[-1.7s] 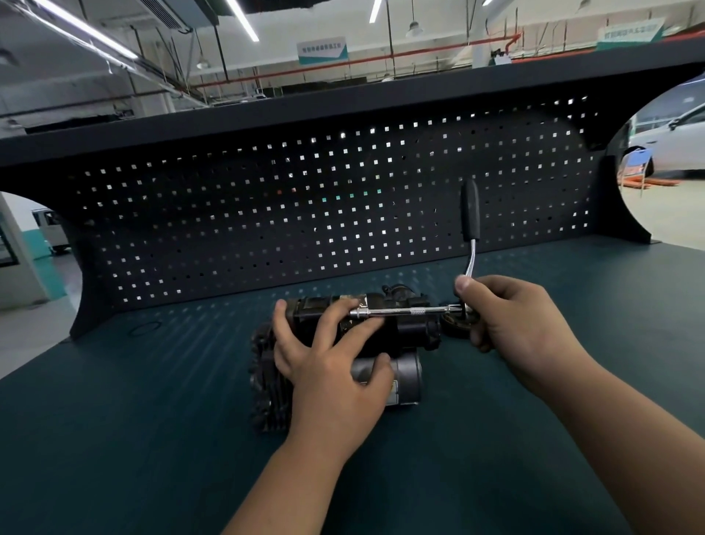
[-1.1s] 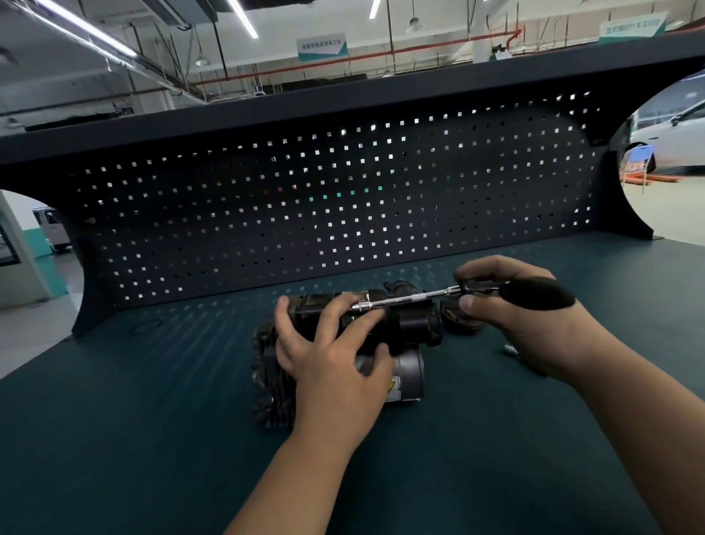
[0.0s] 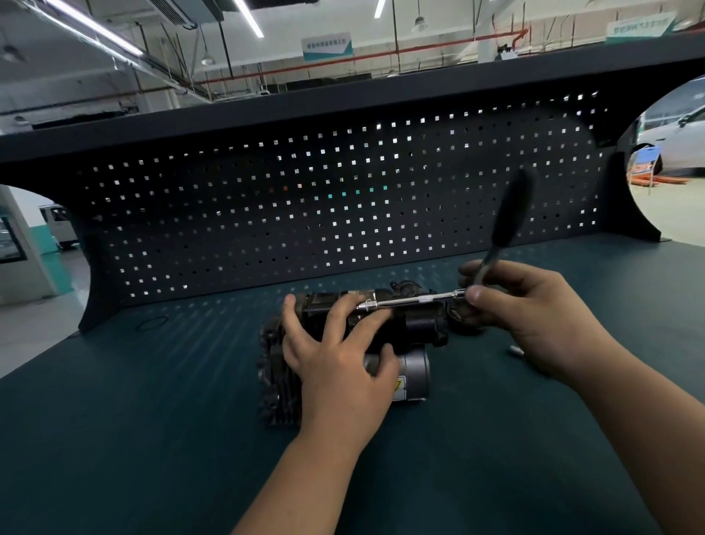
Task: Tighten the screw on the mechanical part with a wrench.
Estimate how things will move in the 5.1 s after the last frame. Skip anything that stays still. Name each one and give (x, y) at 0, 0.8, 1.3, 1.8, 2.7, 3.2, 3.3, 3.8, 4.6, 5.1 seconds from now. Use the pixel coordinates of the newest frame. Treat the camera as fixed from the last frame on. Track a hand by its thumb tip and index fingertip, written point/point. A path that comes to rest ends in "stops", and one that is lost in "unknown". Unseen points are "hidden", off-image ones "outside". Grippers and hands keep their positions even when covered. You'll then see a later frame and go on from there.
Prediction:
ratchet wrench with black handle and extension: (485, 267) (482, 262) (495, 282) (489, 262) (498, 286) (486, 259) (482, 259) (491, 284) (470, 279) (488, 274)
right hand: (462, 291)/(458, 275) (469, 268)/(462, 299) (459, 298)/(453, 281) (463, 281)/(456, 298) (459, 299)/(450, 279) (464, 269)/(464, 290) (467, 268)/(464, 293) (462, 302)/(454, 277) (469, 269)/(464, 304) (456, 292)/(453, 279)

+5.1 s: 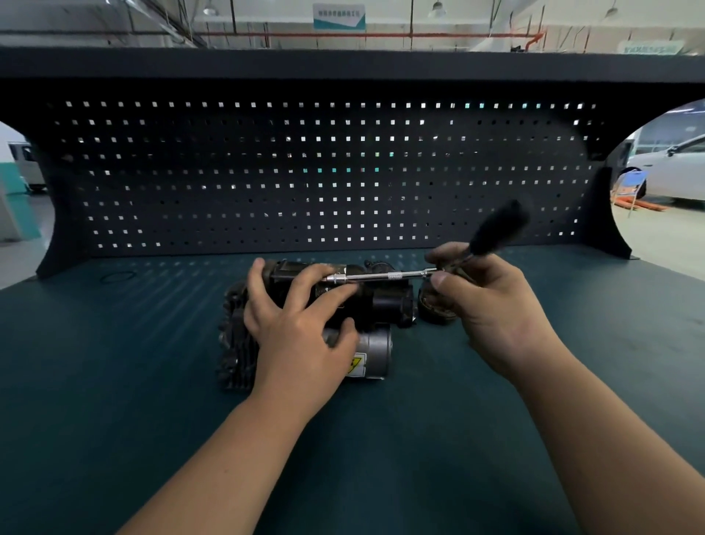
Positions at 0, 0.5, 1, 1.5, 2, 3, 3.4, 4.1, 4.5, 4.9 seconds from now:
ratchet wrench with black handle and extension: (459, 260) (463, 243) (460, 256) (463, 245) (458, 243) (459, 244) (464, 240) (461, 242) (457, 248) (460, 267)
right hand: (426, 276)/(424, 261) (436, 258)/(433, 289) (427, 274)/(424, 256) (432, 267)/(432, 273) (434, 259)/(438, 281) (441, 249)/(436, 295) (432, 264)/(426, 270) (442, 258)/(426, 287) (430, 274)/(425, 281) (429, 284)/(427, 272)

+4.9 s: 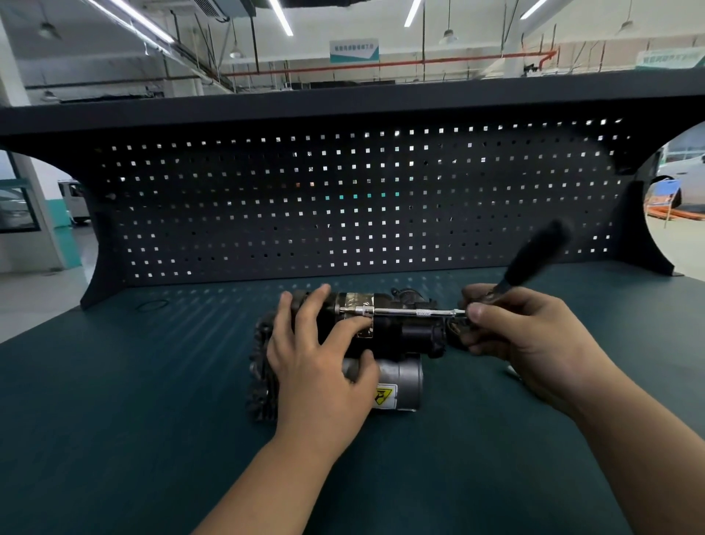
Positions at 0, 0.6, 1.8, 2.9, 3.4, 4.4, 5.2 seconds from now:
ratchet wrench with black handle and extension: (492, 296) (490, 273) (492, 278) (503, 317) (492, 299) (495, 303) (484, 269)
left hand: (367, 355)/(369, 325) (357, 338)/(307, 288) (356, 340)/(292, 287) (337, 332)/(292, 294) (348, 329)/(291, 297) (342, 328)/(291, 295) (341, 330)/(291, 294)
right hand: (460, 313)/(458, 300) (462, 296)/(460, 310) (466, 290)/(455, 321) (465, 326)/(454, 287) (466, 308)/(467, 294) (460, 313)/(456, 283) (455, 293)/(466, 314)

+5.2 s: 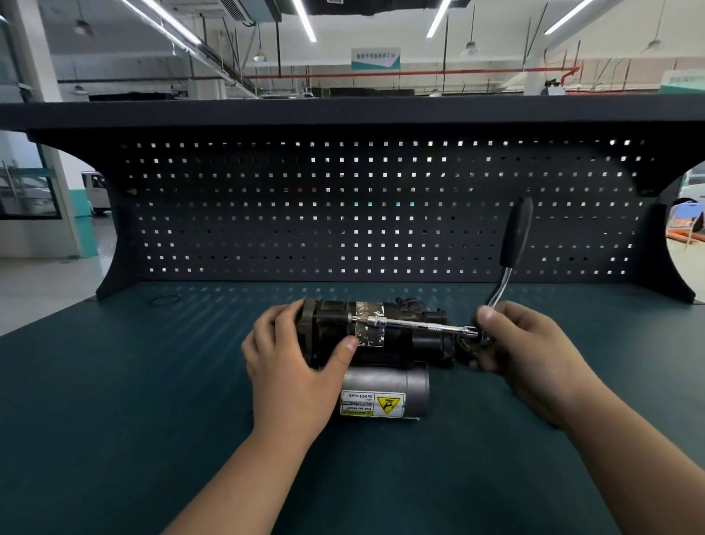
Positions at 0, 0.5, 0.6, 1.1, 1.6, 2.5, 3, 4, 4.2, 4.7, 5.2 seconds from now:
ratchet wrench with black handle and extension: (500, 288) (513, 325) (515, 325) (527, 329) (535, 351) (521, 322) (541, 365) (526, 396) (527, 376) (525, 314) (531, 400)
black compressor assembly with silver cylinder: (349, 361) (349, 362) (351, 362) (362, 368) (357, 377) (352, 377) (360, 384) stops
left hand: (351, 340)/(304, 301) (340, 339)/(299, 275) (351, 341)/(305, 272) (354, 350)/(335, 294) (354, 362)/(336, 309) (358, 379)/(356, 302) (364, 376)/(353, 311) (343, 343)/(319, 288) (339, 349)/(320, 290) (375, 352)/(365, 307) (371, 334)/(374, 320)
right hand: (469, 310)/(479, 332) (457, 297)/(447, 283) (447, 299)/(445, 287) (456, 308)/(449, 299) (462, 327)/(455, 321) (447, 310)/(442, 294) (478, 327)/(476, 340) (462, 337)/(458, 315) (459, 334)/(447, 327) (454, 327)/(461, 344) (466, 328)/(459, 291)

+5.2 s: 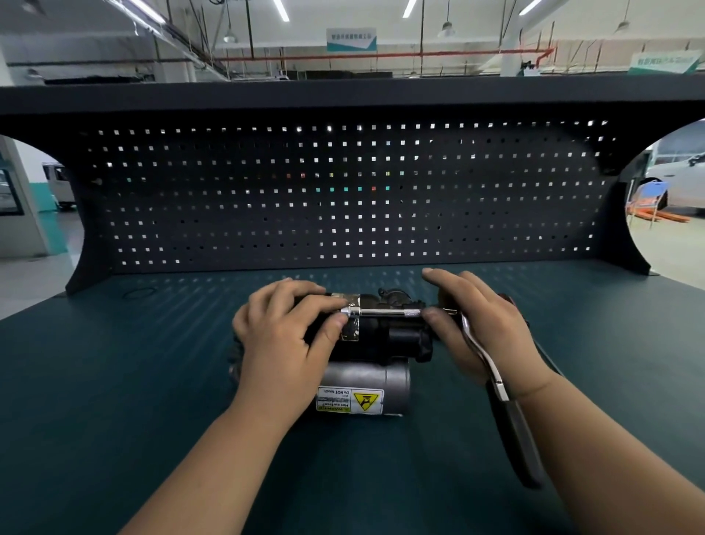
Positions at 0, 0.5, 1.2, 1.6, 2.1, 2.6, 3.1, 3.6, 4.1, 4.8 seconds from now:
ratchet wrench with black handle and extension: (488, 364) (490, 335) (486, 362) (490, 340) (489, 290) (487, 343) (484, 342) (482, 279) (483, 318) (481, 278)
left hand: (339, 311)/(344, 299) (349, 320)/(350, 303) (349, 313)/(349, 302) (349, 321)/(350, 299) (348, 317)/(353, 302) (344, 312)/(345, 298) (340, 311)/(340, 296) (346, 319)/(291, 256) (330, 320)/(269, 277) (335, 318)/(275, 277)
right hand: (429, 302)/(423, 268) (429, 296)/(409, 284) (424, 311)/(425, 286) (436, 296)/(448, 323) (423, 288)/(445, 330) (426, 333)/(434, 316) (443, 347)/(444, 308) (443, 298)/(450, 323) (443, 328)/(449, 300) (449, 302)/(450, 314)

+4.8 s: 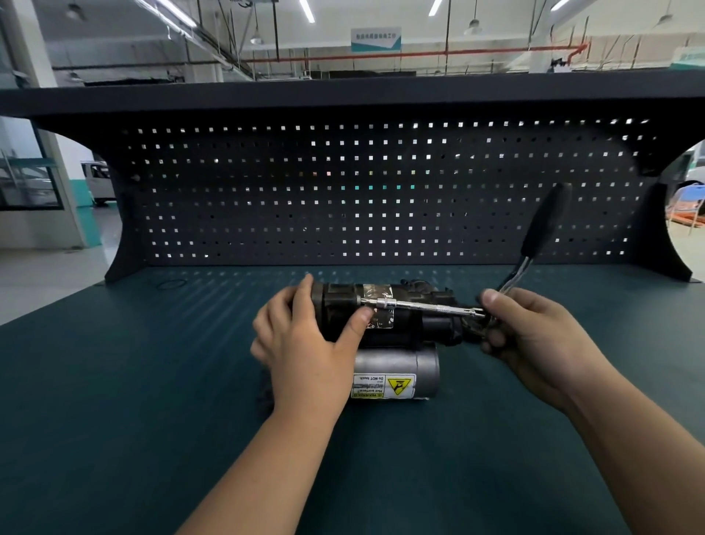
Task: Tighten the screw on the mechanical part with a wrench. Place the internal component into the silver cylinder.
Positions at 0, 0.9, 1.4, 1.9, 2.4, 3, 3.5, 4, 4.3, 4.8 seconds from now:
ratchet wrench with black handle and extension: (514, 276) (516, 270) (523, 309) (515, 263) (520, 308) (524, 300) (539, 344) (516, 380) stops
black compressor assembly with silver cylinder: (359, 344) (357, 345) (356, 346) (356, 345) (357, 345) (357, 346) (366, 345) (380, 350) (347, 344) (362, 346)
left hand: (366, 310)/(306, 269) (361, 310)/(306, 268) (360, 311)/(308, 269) (358, 312)/(308, 267) (354, 319)/(323, 287) (351, 317)/(322, 291) (446, 352)/(415, 273) (425, 374)/(410, 266) (374, 383)/(362, 245) (311, 287)/(315, 278)
right hand: (481, 299)/(481, 312) (478, 285)/(487, 309) (481, 320)/(479, 286) (478, 275)/(485, 305) (472, 312)/(478, 286) (482, 297)/(488, 282) (525, 349)/(537, 375) (455, 347)/(467, 309) (387, 442)/(394, 323) (397, 325)/(414, 255)

